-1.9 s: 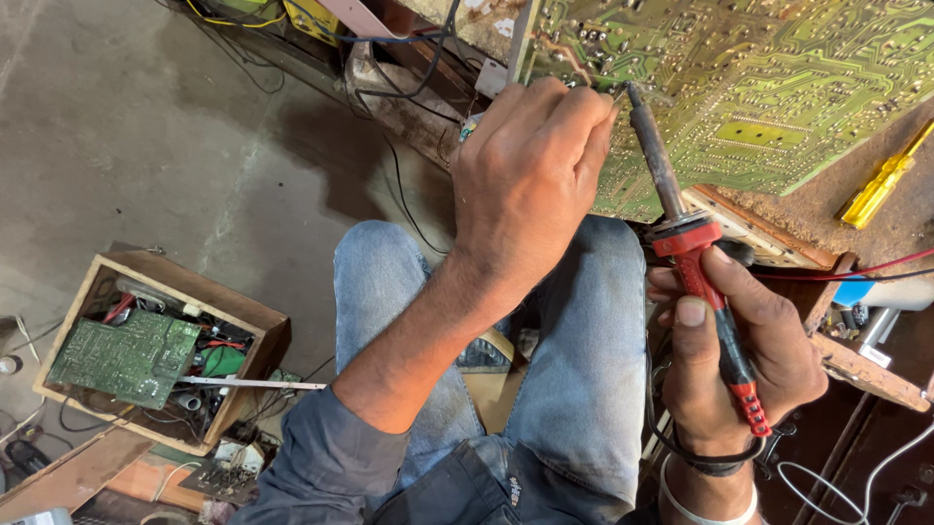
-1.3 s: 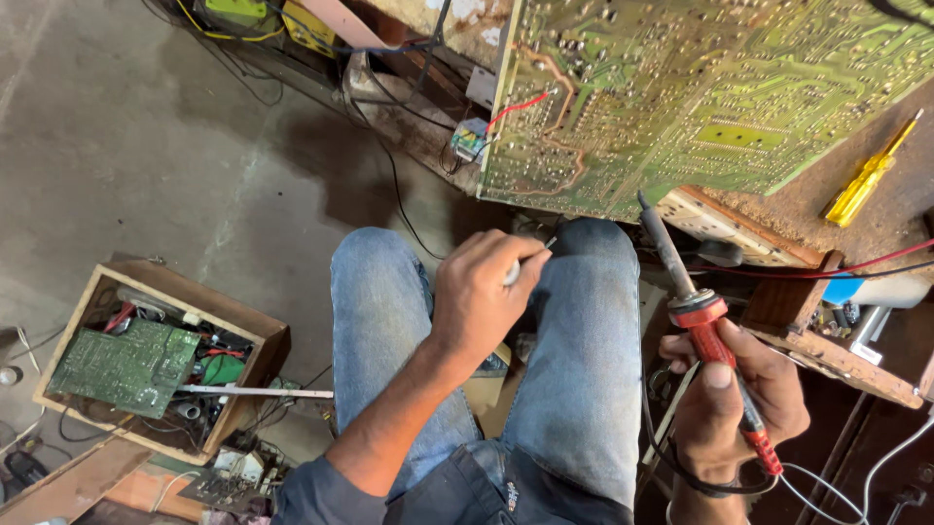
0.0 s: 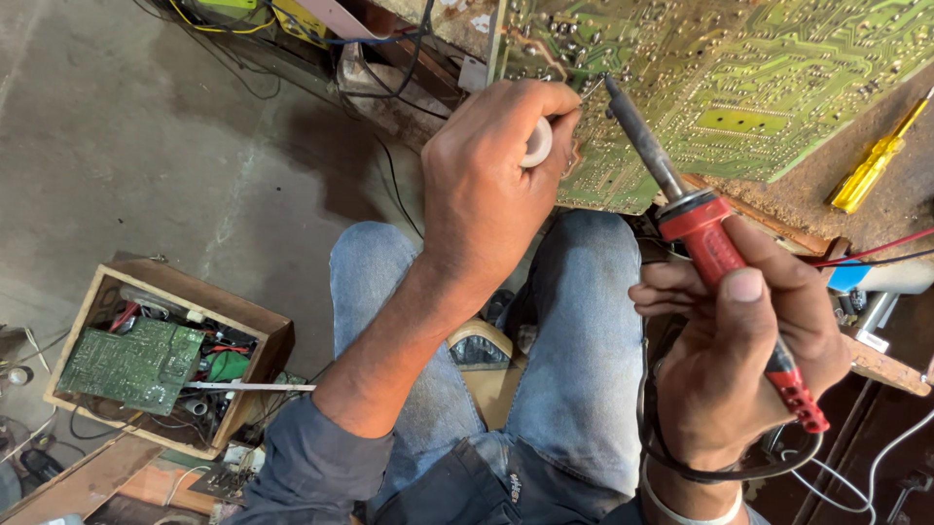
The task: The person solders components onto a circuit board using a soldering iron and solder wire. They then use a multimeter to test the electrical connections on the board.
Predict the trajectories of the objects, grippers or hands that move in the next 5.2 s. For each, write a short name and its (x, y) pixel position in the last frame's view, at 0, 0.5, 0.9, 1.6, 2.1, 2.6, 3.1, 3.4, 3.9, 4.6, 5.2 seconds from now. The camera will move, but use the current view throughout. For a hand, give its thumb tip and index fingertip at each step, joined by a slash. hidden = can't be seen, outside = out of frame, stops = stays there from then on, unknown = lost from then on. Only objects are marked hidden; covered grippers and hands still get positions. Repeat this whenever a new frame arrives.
red-handled soldering iron: (696, 223) (713, 209) (698, 217) (701, 250) (678, 233) (690, 219) (718, 205) (715, 207) (648, 235) (633, 233) (648, 265)
small white solder wire spool: (534, 141) (541, 134) (541, 136) (539, 137) (539, 141) (540, 136) (542, 134) (542, 131) (523, 153) (420, 248) (415, 256)
left hand: (578, 119)/(563, 109) (582, 112)/(568, 104) (580, 113)/(566, 103) (580, 115)/(564, 108) (580, 115)/(563, 109) (578, 112)/(564, 108) (582, 109)/(567, 107) (582, 104)/(568, 103) (564, 136)/(550, 129) (465, 234)/(454, 227) (463, 238)/(451, 230)
right hand: (754, 274)/(725, 234) (788, 262)/(739, 224) (733, 268)/(736, 234) (745, 317)/(729, 259) (723, 286)/(712, 239) (721, 268)/(726, 238) (776, 250)/(749, 217) (761, 257)/(748, 224) (642, 280)/(663, 252) (633, 274)/(662, 236) (642, 308)/(671, 272)

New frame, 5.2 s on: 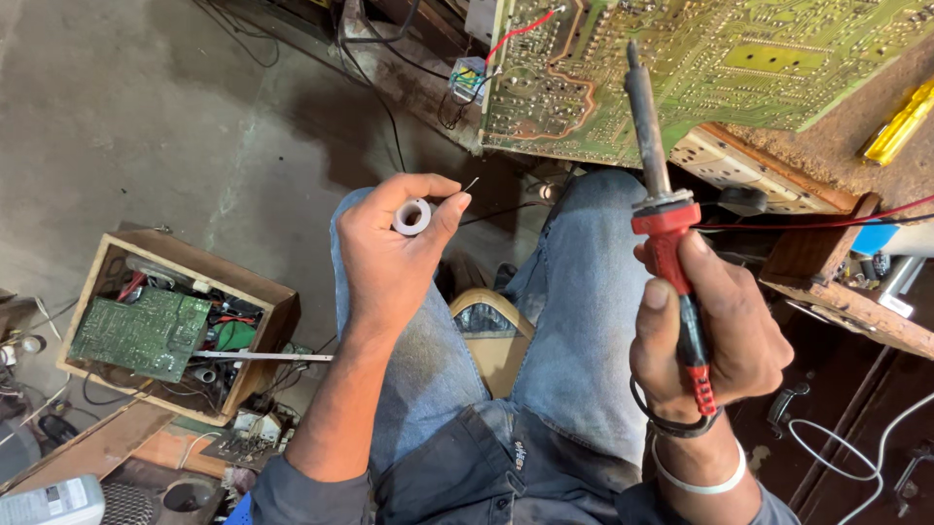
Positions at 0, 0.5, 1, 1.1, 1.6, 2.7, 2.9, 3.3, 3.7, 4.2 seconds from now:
red-handled soldering iron: (665, 222) (663, 205) (663, 201) (670, 200) (693, 176) (790, 207) (771, 250) (742, 293) stops
small white solder wire spool: (412, 217) (411, 219) (411, 224) (410, 224) (407, 222) (403, 223) (401, 234) (439, 253) (443, 259) (446, 255)
left hand: (463, 198)/(450, 189) (464, 201)/(451, 191) (462, 206)/(451, 196) (461, 206)/(450, 195) (458, 203)/(446, 195) (456, 203)/(444, 196) (452, 216)/(440, 209) (474, 243)/(472, 247) (473, 248)/(470, 259) (476, 246)/(471, 260)
right hand: (658, 269)/(690, 229) (665, 261)/(693, 223) (664, 253)/(696, 214) (680, 251)/(703, 211) (704, 232)/(724, 195) (854, 265)/(821, 231) (828, 311)/(799, 270) (794, 344)/(774, 303) (793, 341)/(769, 302) (790, 349)/(763, 301)

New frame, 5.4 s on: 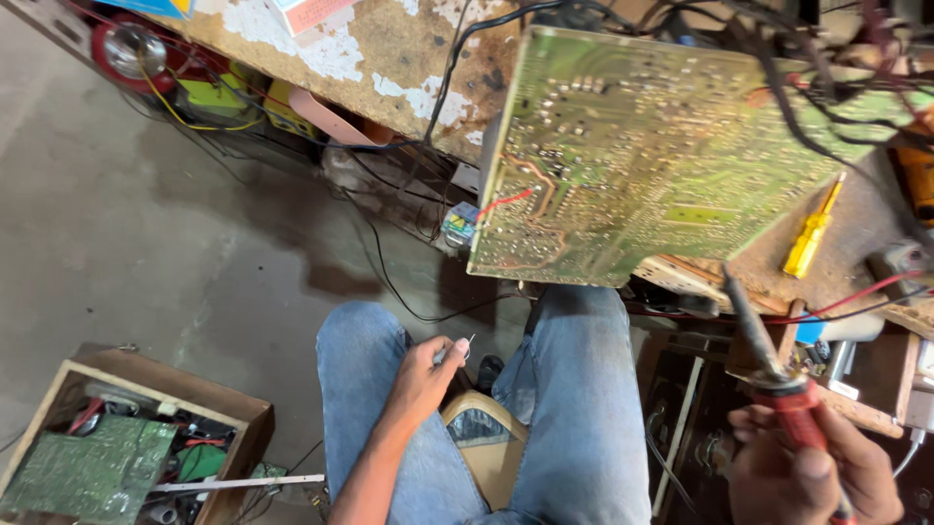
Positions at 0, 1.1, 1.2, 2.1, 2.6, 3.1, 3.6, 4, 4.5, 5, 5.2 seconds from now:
small white solder wire spool: (441, 356) (387, 353) (360, 272) (384, 135) (401, 40) hidden hidden hidden hidden hidden hidden
thin black cable with red ends: (406, 306) (406, 306) (406, 306) (406, 306) (318, 275) (371, 378) (437, 346) (591, 282) (576, 300) (565, 305) (568, 303)
left hand: (463, 344)/(458, 362) (410, 346)/(391, 328) (380, 268)/(360, 250) (428, 234)/(373, 202) (402, 352)/(428, 402) (514, 471)/(503, 437) (114, 348)/(115, 383) (474, 414)/(463, 380) outside (643, 491)/(639, 469) (642, 502)/(641, 473)

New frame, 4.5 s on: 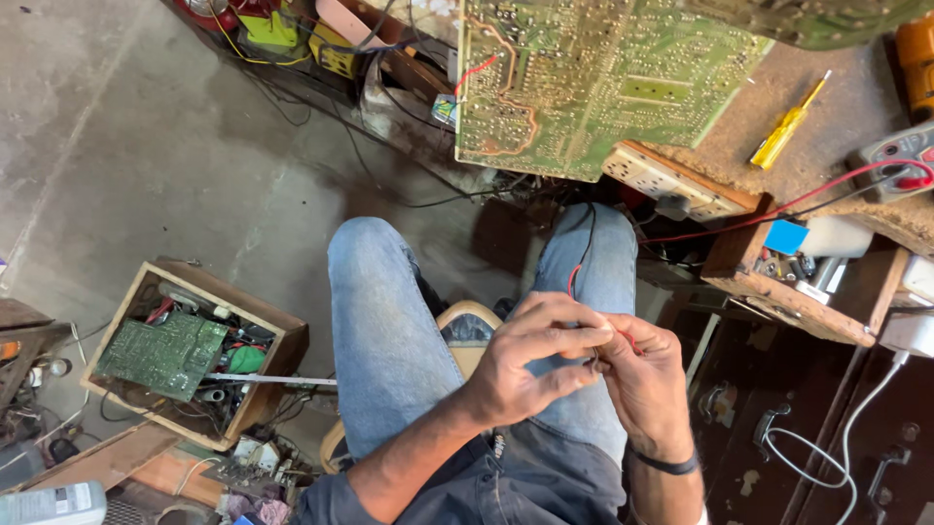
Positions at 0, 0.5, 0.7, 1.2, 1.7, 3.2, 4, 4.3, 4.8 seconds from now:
thin black cable with red ends: (588, 241) (587, 249) (590, 246) (587, 248) (706, 303) (683, 317) (683, 322) (682, 321) (690, 322)
left hand: (590, 371)/(600, 339) (584, 323)/(585, 309) (580, 327)/(584, 307) (580, 316)/(580, 306) (638, 347)/(638, 311) (605, 352)/(607, 333) stops
right hand: (603, 330)/(585, 318) (610, 341)/(602, 314) (608, 338)/(604, 312) (587, 324)/(588, 310) (931, 369)/(914, 354) (816, 317)/(850, 306) (846, 326)/(839, 322) (848, 327)/(841, 321) (866, 331)/(850, 321)

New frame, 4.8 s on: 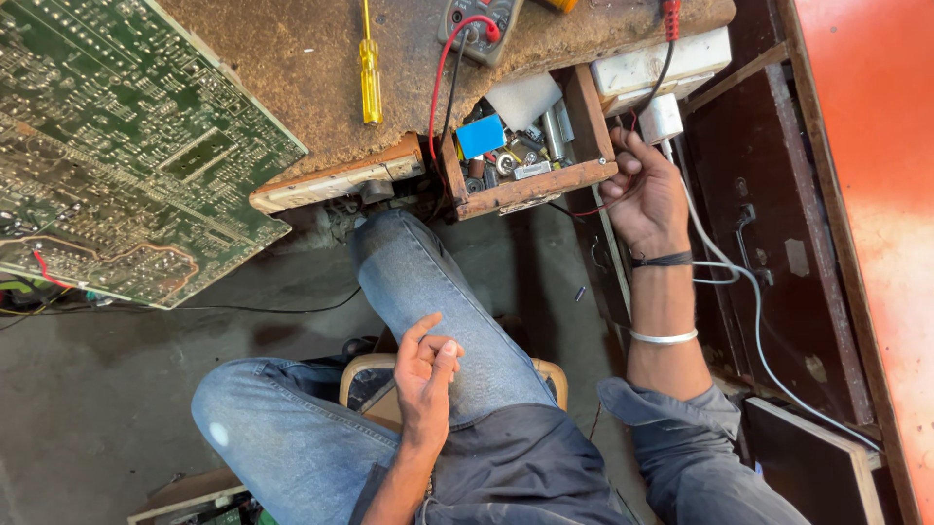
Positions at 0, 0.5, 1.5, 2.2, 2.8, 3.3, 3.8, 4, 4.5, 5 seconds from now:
thin black cable with red ends: (560, 209) (567, 202) (303, 315) stops
red multimeter probe with lead: hidden hidden hidden hidden (410, 285) (449, 390) (402, 412) (397, 408) (428, 402) (424, 398)
black multimeter probe with lead: hidden hidden hidden hidden (404, 284) (420, 336) (419, 400) (418, 396) (445, 390) (442, 386)
left hand: (452, 347)/(441, 318) (449, 346)/(438, 319) (443, 348)/(434, 320) (430, 338)/(429, 319) (411, 275)/(401, 262) (342, 477)/(382, 358) (404, 399)/(412, 402) (395, 394)/(401, 397) (430, 391)/(437, 393) (426, 389)/(433, 390)
right hand: (633, 138)/(618, 138) (633, 136)/(633, 136) (629, 125)/(622, 121) (444, 205)/(451, 185) (460, 306)/(461, 270) (425, 347)/(439, 346) (520, 283)/(510, 288) (623, 193)/(629, 179) (637, 175)/(631, 168) (623, 155)/(615, 151)

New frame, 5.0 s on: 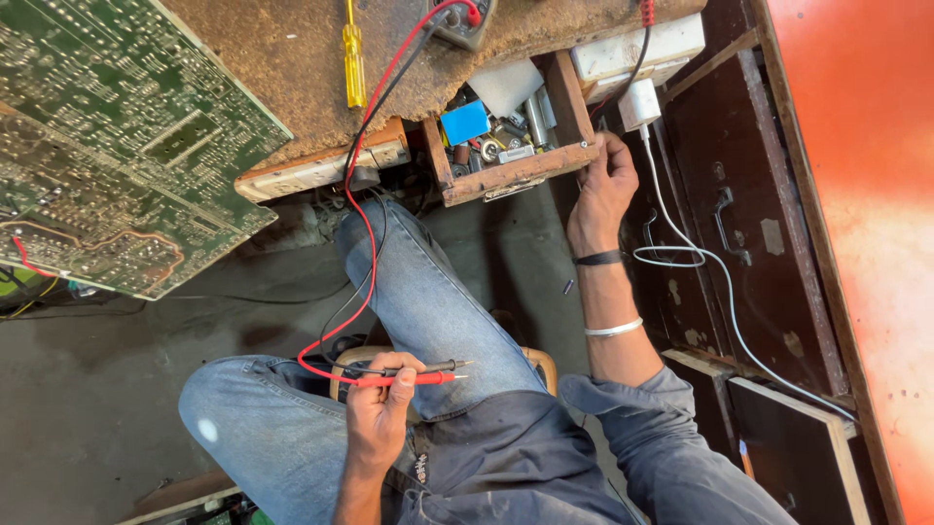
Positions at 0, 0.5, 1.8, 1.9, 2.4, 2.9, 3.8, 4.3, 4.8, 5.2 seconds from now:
red multimeter probe with lead: (409, 379) (409, 380) (413, 373) (415, 370) (413, 372) (417, 374) (410, 371) (391, 396) (314, 461) outside
black multimeter probe with lead: (426, 367) (421, 368) (426, 359) (427, 358) (427, 359) (429, 364) (422, 359) (409, 383) (424, 397) (447, 260)
left hand: (410, 370)/(418, 372) (407, 371)/(417, 370) (414, 364)/(424, 365) (414, 364)/(422, 365) (413, 363)/(421, 366) (419, 362)/(427, 366) (411, 362)/(421, 362) (392, 386)/(407, 380) (337, 487)/(331, 452) (39, 491)/outside
right hand: (601, 138)/(593, 135) (595, 121)/(583, 128) (598, 108)/(592, 105) (600, 109)/(592, 106) (611, 109)/(604, 108) (614, 104)/(614, 93) (622, 107)/(610, 97) (613, 186)/(594, 191) (417, 406)/(412, 390) (409, 247)/(438, 222)

